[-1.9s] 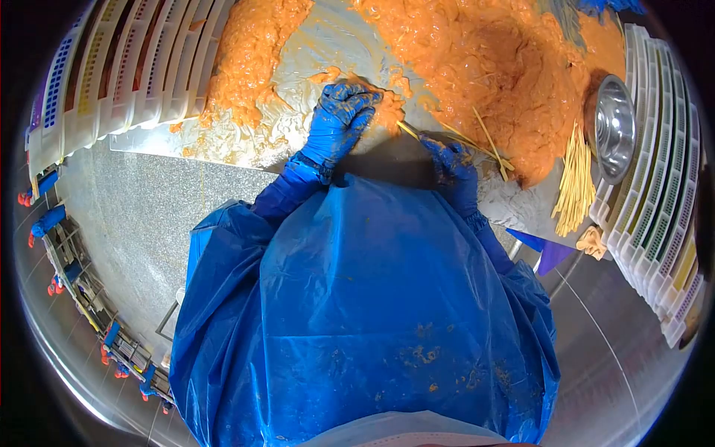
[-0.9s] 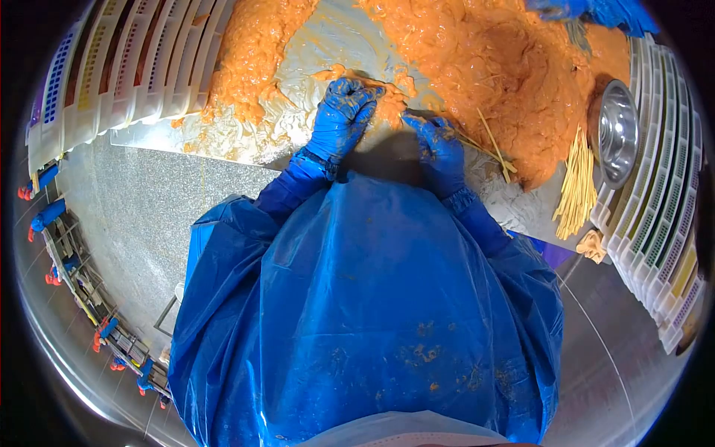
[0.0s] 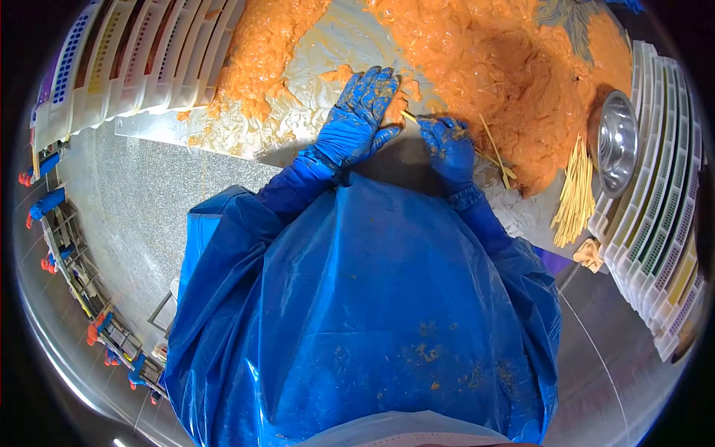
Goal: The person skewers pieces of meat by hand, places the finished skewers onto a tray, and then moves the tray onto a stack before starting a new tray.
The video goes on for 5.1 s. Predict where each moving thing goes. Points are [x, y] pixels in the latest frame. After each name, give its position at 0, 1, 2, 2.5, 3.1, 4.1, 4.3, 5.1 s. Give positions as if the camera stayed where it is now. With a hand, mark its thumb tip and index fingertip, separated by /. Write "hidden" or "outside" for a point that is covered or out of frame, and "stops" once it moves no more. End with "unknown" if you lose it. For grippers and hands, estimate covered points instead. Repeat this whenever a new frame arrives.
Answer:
meat skewer: [391, 105] [376, 108] outside [294, 119] [294, 119] [323, 114] [327, 112] [331, 109]
bamboo skewer stick: [494, 149] [494, 149] hidden hidden [490, 138] [341, 88] [330, 91] [388, 126]
left hand: [401, 128]/[398, 79] [374, 62]/[390, 41] [309, 21]/[320, 17] [314, 162]/[309, 134] [400, 148]/[409, 110] [320, 123]/[321, 102] [319, 123]/[320, 102] [326, 116]/[319, 93]
right hand: [425, 130]/[422, 121] [401, 146]/[403, 140] [459, 11]/[442, 8] [465, 129]/[461, 123] [493, 167]/[499, 156] [381, 101]/[359, 88] [378, 107]/[352, 94] [425, 143]/[411, 132]

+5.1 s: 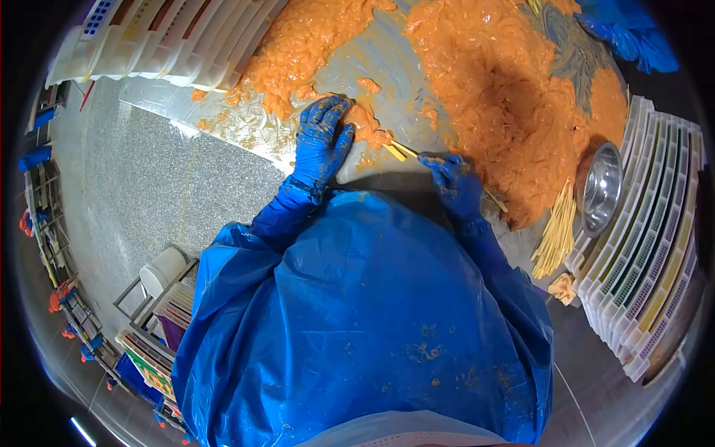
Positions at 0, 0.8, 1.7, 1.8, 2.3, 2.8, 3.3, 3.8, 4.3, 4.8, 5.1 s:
meat skewer: [362, 123] [370, 123] [367, 129] [368, 129] [371, 128] [355, 120] [347, 116] [393, 60] hidden hidden hidden
bamboo skewer stick: [404, 149] [408, 148] [374, 117] [373, 118] [387, 71] [448, 169] hidden hidden hidden hidden hidden
left hand: [349, 128]/[349, 104] [388, 131]/[360, 87] [362, 137]/[368, 118] [362, 135]/[368, 116] [365, 134]/[370, 119] [353, 148]/[363, 134] [277, 154]/[284, 136] [176, 134]/[177, 115] [172, 117]/[174, 100] [171, 114]/[173, 99] [190, 122]/[191, 111]
right hand: [436, 170]/[425, 157] [440, 172]/[433, 160] [402, 152]/[384, 127] [402, 147]/[384, 123] [415, 103]/[405, 91] [461, 188]/[463, 170] [396, 149]/[399, 144] [423, 110]/[431, 105] unknown

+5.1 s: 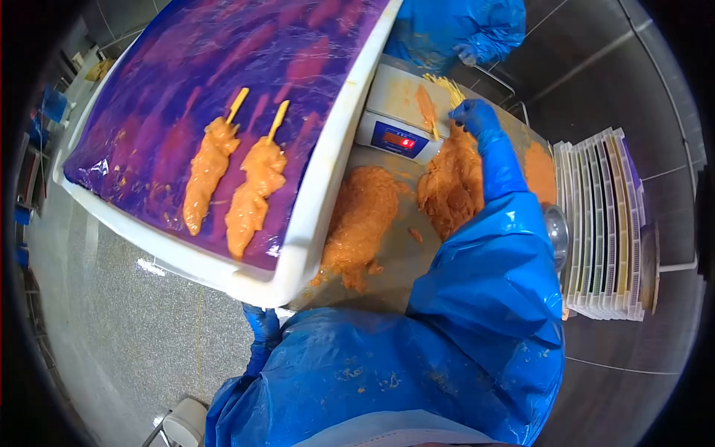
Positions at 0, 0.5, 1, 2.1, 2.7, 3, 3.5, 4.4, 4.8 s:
meat skewer: [426, 108] [426, 104] [289, 24] [181, 167] hidden hidden hidden hidden hidden
bamboo skewer stick: hidden hidden hidden [470, 288] [473, 282] [482, 274] [463, 280] [427, 275] [466, 243]
marinated meat piece: hidden hidden hidden hidden hidden [440, 206] [433, 289] [421, 277] [432, 283]
left hand: [265, 298]/[261, 288] [269, 295]/[261, 286] [264, 289]/[263, 273] [379, 295]/[386, 282] [428, 201]/[431, 193] [437, 202]/[439, 194] [419, 287]/[425, 282] [425, 293]/[431, 284] [425, 290]/[429, 279]
right hand: [448, 114]/[457, 116] [440, 129]/[447, 130] [344, 24]/[340, 9] [484, 256]/[484, 254] [478, 288]/[479, 287] [480, 289]/[481, 284] [469, 295]/[467, 287] [446, 282]/[434, 275] [473, 264]/[466, 254]

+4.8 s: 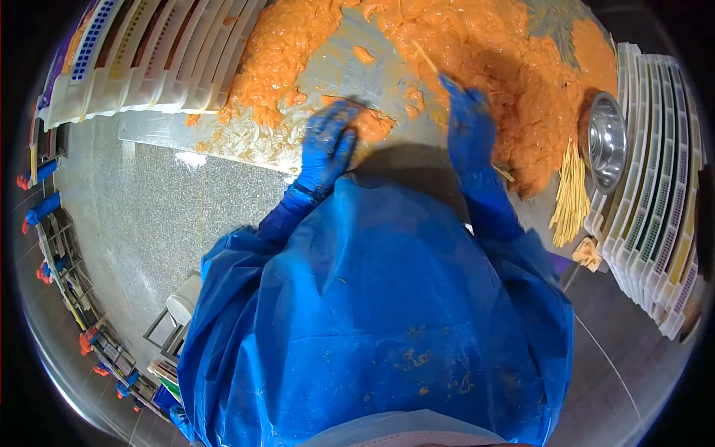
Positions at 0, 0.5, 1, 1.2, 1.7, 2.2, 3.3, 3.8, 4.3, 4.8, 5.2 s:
bamboo skewer stick: [428, 60] [412, 133] [405, 138] [406, 138] [398, 134] [397, 131] [395, 130] [391, 127] [385, 125] [389, 128] [393, 131]
marinated meat piece: [366, 121] [369, 117] [370, 112] [371, 112] [367, 110] [373, 113] [368, 113] [369, 113] [370, 111] [365, 112] [359, 104]
left hand: [355, 132]/[359, 113] [366, 133]/[373, 115] [369, 130]/[378, 111] [370, 129]/[377, 112] [373, 130]/[379, 112] [361, 121]/[369, 107] [348, 113]/[350, 98] [356, 117]/[360, 101] [357, 117]/[360, 102] [384, 143]/[383, 97] [383, 139]/[383, 97]
right hand: [451, 106]/[436, 85] [456, 169]/[436, 148] [449, 171]/[426, 149] [453, 168]/[429, 147] [436, 165]/[416, 142] [434, 167]/[413, 138] [412, 138]/[398, 125] [413, 142]/[405, 133] [396, 141]/[391, 131] [394, 133]/[396, 128] [384, 125]/[385, 120]

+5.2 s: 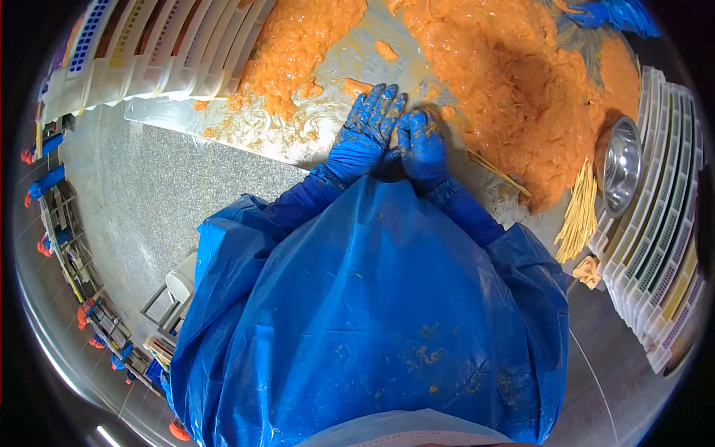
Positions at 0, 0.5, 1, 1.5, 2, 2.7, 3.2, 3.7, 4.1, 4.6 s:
bamboo skewer stick: [411, 134] [415, 137] [217, 12] hidden hidden hidden hidden hidden hidden hidden
marinated meat piece: [378, 103] [377, 106] [408, 47] hidden hidden hidden hidden hidden hidden hidden
bamboo skewer stick: hidden hidden hidden hidden hidden [483, 162] [483, 162] [507, 152] [461, 138] [463, 140]
left hand: [400, 141]/[403, 97] [389, 183]/[412, 152] [298, 156]/[292, 116] [177, 153]/[165, 129] [166, 152]/[158, 131] [418, 92]/[434, 73] [420, 64]/[439, 52] [428, 51]/[433, 30] [427, 40]/[430, 30] [429, 29]/[430, 16]
right hand: [402, 128]/[404, 123] [419, 148]/[424, 143] [427, 104]/[421, 101] unknown

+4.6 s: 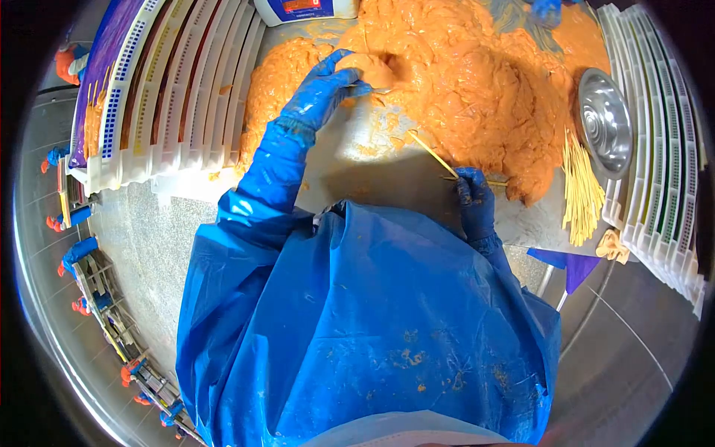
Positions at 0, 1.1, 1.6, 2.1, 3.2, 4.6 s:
bamboo skewer stick: [433, 154] [377, 142] [378, 139] [404, 123] [409, 117] [412, 162]
marinated meat piece: [369, 72] [380, 155] [381, 151] [388, 150] [374, 157] [374, 147]
left hand: [356, 72]/[358, 59] [374, 169]/[384, 156] [374, 167]/[384, 153] [378, 166]/[388, 152] [352, 159]/[353, 139] [373, 160]/[377, 146]
right hand: [460, 182]/[457, 173] [426, 171]/[402, 156] [423, 166]/[399, 150] [440, 159]/[423, 139] [453, 152]/[433, 136] [447, 177]/[433, 167]

